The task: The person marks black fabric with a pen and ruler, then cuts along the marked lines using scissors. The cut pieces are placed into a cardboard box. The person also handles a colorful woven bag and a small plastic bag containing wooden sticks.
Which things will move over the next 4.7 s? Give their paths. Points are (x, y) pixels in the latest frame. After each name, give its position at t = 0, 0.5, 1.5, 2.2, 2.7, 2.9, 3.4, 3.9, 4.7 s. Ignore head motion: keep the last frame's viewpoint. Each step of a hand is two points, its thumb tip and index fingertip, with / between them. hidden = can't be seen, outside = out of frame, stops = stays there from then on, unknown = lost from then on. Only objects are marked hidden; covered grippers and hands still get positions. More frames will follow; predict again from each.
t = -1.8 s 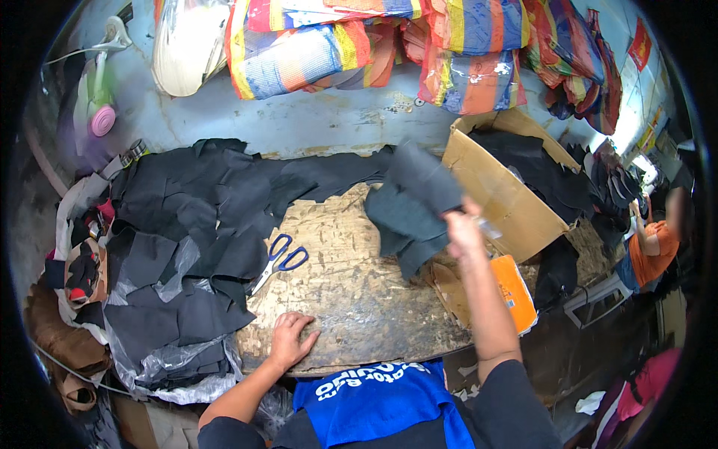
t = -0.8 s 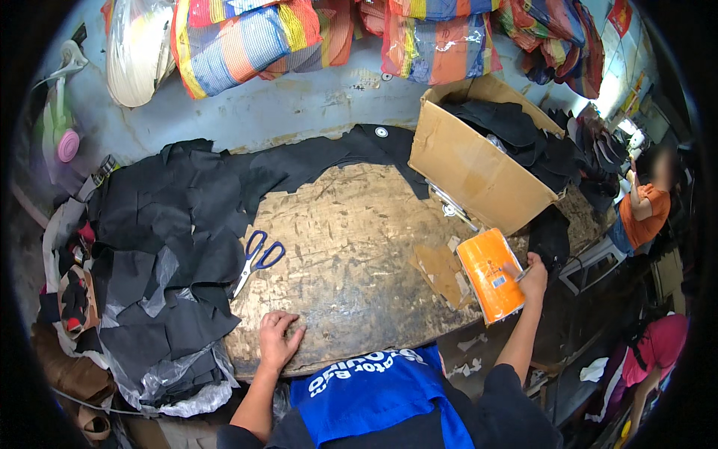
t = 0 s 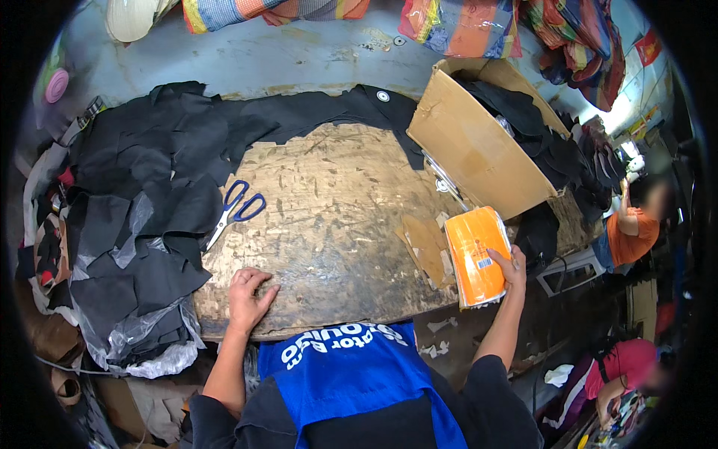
silver pen: hidden hidden (408, 279) (397, 244) (389, 229) (388, 229) (385, 222) hidden hidden
orange notebook: (479, 256) (479, 254) (287, 255) (274, 217) stops
left hand: (275, 289)/(268, 279) (274, 287)/(267, 279) (329, 308)/(319, 269) (317, 270)/(303, 225) unknown
right hand: (489, 252)/(499, 248) (497, 246)/(503, 245) (406, 243)/(418, 239) (384, 235)/(407, 212) (374, 222)/(398, 199) (374, 220)/(397, 199) (371, 212)/(397, 189) outside unknown

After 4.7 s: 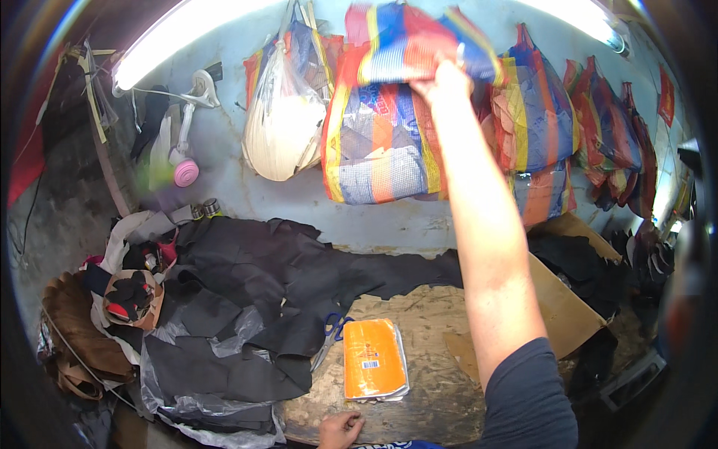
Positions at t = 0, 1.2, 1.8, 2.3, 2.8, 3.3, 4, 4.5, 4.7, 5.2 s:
silver pen: hidden (487, 270) (434, 370) hidden hidden hidden hidden hidden hidden (436, 363)
colorful striped mesh bag: (417, 47) (379, 242) (290, 354) (342, 388) (341, 396) (334, 402) (344, 399) (348, 399) (351, 398) (356, 399)
tied bundle of cardboard templates: hidden hidden hidden hidden (314, 402) (315, 405) (332, 405) (351, 394) (423, 337) (356, 381)
left hand: (363, 421)/(358, 416) (349, 405)/(344, 393) (251, 353)/(261, 333) (343, 339)/(333, 316) (388, 418)/(381, 416) (392, 436)/(386, 434) (341, 436)/(312, 413) (341, 437)/(306, 406) (339, 437)/(316, 407) (324, 368)/(352, 352)
right hand: (438, 52)/(436, 50) (443, 245)/(430, 225) (433, 372)/(430, 361) (411, 357)/(406, 355) (407, 401)/(403, 398) (349, 410)/(330, 402) (343, 411)/(328, 393) (359, 374)/(354, 357) (432, 338)/(436, 326) (396, 429)/(392, 420)

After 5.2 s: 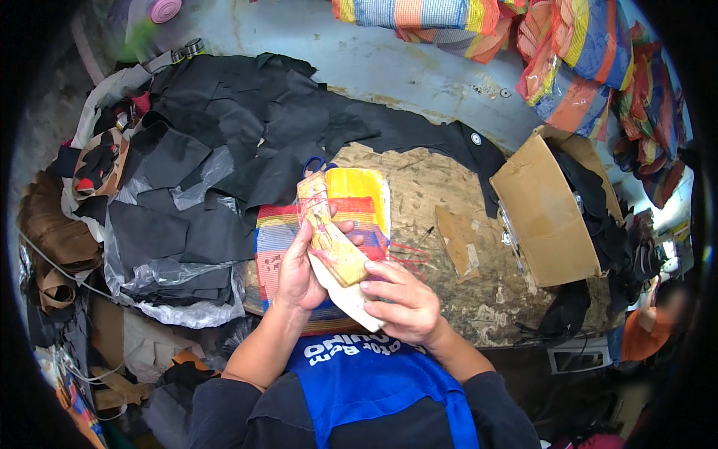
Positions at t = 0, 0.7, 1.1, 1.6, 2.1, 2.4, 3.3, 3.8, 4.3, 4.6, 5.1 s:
colorful striped mesh bag: (314, 253) (314, 253) (314, 253) (314, 253) (314, 253) (314, 253) (303, 270) (318, 268) (314, 260) (316, 260) (295, 268)
tied bundle of cardboard templates: (332, 241) (296, 241) (301, 250) (287, 246) (297, 249) (297, 244) (329, 272) (290, 294) (356, 268) (337, 263) (218, 271)
brown cardboard template strip: hidden (380, 204) (369, 196) (359, 205) (359, 205) (359, 205) (359, 205) (359, 205) (359, 205) (359, 205) (375, 291)
left hand: (295, 219)/(333, 202) (296, 258)/(295, 223) (304, 262)/(301, 236) (292, 241)/(298, 211) (284, 250)/(298, 204) (284, 231)/(291, 231) (358, 292)/(340, 259) (319, 317)/(313, 299) (377, 292)/(348, 241) (351, 271)/(343, 248) (249, 273)/(243, 267)
right hand: (373, 316)/(371, 303) (367, 177)/(368, 157) (348, 182)/(335, 160) (333, 266)/(325, 232) (347, 257)/(341, 235) (341, 266)/(336, 246) (366, 291)/(360, 290) (431, 263)/(415, 264) (374, 319)/(367, 293) (391, 291)/(383, 270) (388, 293)/(383, 283)

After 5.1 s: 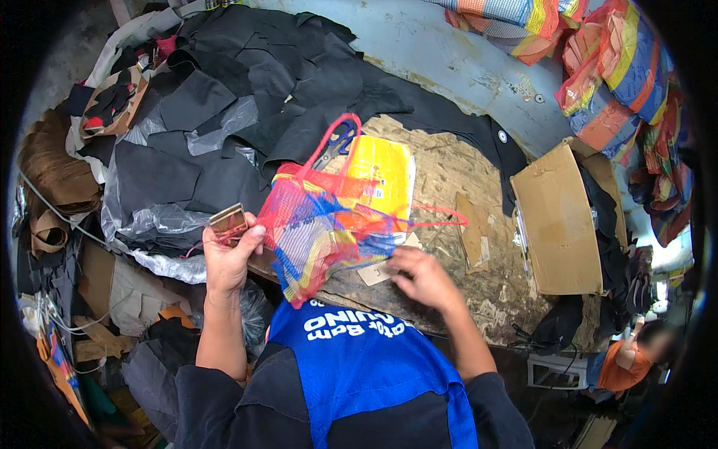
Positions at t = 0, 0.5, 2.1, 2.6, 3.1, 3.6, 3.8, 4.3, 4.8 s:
colorful striped mesh bag: (320, 228) (337, 237) (336, 244) (330, 244) (330, 244) (317, 242) (317, 243) (316, 242) (314, 237)
tied bundle of cardboard templates: (229, 222) (262, 237) (264, 271) (239, 255) (318, 257) (483, 282) (448, 276) (429, 283) (361, 276)
brown cardboard template strip: (385, 267) (419, 263) hidden (461, 251) stops
curved cardboard template strip: hidden hidden (398, 234) (480, 216) (472, 227) stops
left hand: (263, 228)/(258, 221) (292, 247)/(286, 238) (275, 269)/(269, 252) (248, 263)/(242, 249) (340, 277)/(346, 266) (379, 273)/(373, 238) (375, 279)/(372, 237) (310, 301)/(323, 295) (316, 313)/(333, 248)
right hand: (399, 272)/(396, 261) (434, 261)/(432, 253) (408, 213)/(404, 203) (511, 223)/(509, 217) (431, 304)/(439, 261) (478, 275)/(471, 267) (450, 276)/(443, 262) (433, 294)/(411, 277) (350, 286)/(324, 275)

